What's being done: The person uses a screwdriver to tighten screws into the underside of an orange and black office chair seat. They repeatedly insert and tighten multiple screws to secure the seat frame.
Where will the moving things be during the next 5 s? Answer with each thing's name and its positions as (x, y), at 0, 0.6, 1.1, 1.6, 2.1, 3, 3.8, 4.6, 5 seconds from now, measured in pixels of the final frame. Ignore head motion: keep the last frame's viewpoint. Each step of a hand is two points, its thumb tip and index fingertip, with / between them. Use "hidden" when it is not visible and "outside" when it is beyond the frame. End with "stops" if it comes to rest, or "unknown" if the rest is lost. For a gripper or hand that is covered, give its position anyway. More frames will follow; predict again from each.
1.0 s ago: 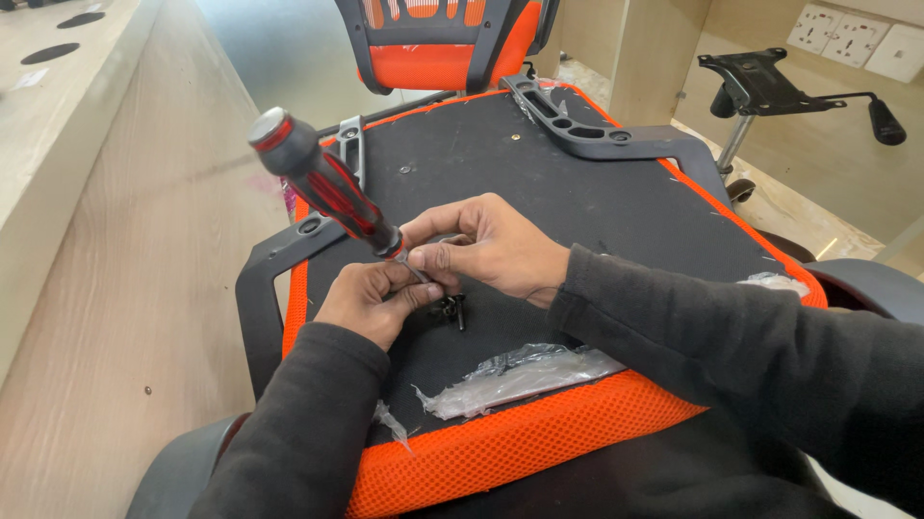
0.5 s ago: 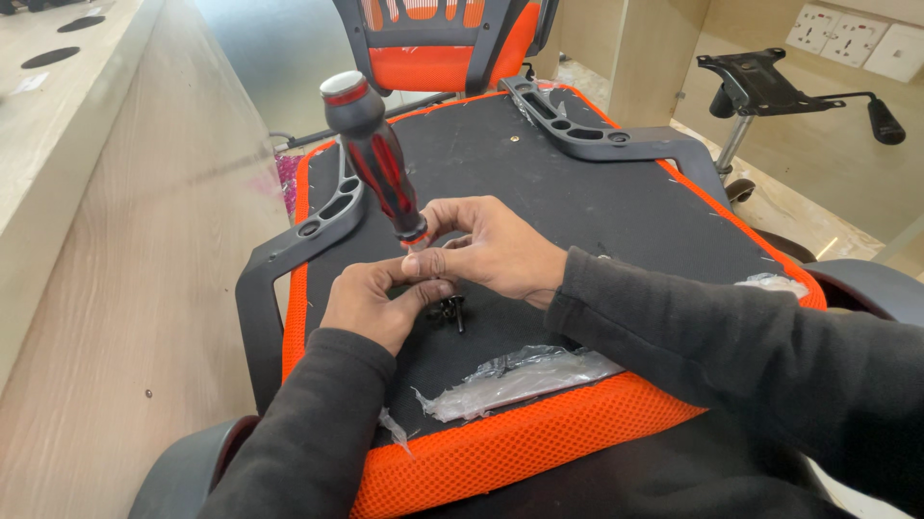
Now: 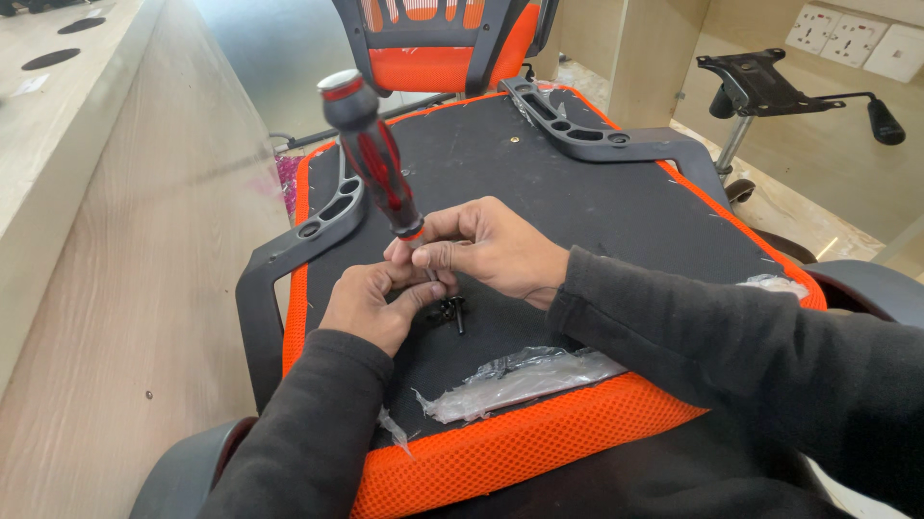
right hand: (423, 258)/(409, 257) (414, 262)/(425, 250) (421, 260)/(411, 264) (418, 261)/(430, 252) (420, 268)/(410, 271) (417, 267)/(427, 258) (416, 271)/(425, 269) (415, 269)/(408, 267) (412, 275)/(431, 262)

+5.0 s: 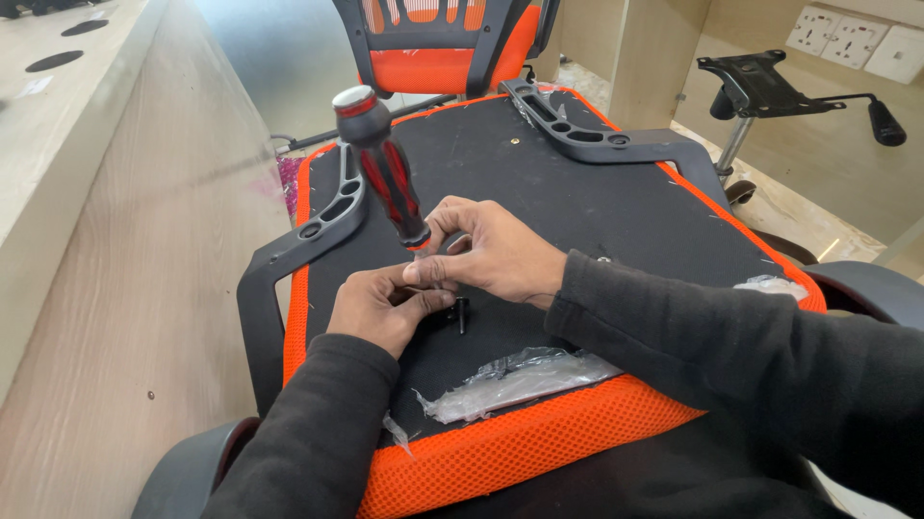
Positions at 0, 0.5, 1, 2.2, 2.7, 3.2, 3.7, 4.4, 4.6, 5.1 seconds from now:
red and black screwdriver: (394, 189) (397, 182) (402, 179) (421, 185) (385, 197) (377, 201) (379, 198) (407, 133) (444, 109) (639, 102)
left hand: (443, 298)/(447, 289) (447, 300)/(447, 288) (444, 295)/(450, 280) (446, 297)/(454, 292) (450, 301)/(455, 301) (450, 302)/(453, 297) (446, 309)/(447, 300) (475, 309)/(456, 292) (466, 308)/(458, 302) (524, 263)/(519, 261)
right hand: (412, 274)/(431, 262) (415, 268)/(432, 258) (415, 272)/(417, 264) (412, 240)/(428, 217) (406, 257)/(399, 230) (408, 248)/(391, 229) (407, 253)/(396, 227) (447, 179)/(428, 160) (489, 148)/(466, 143) (663, 104)/(621, 136)

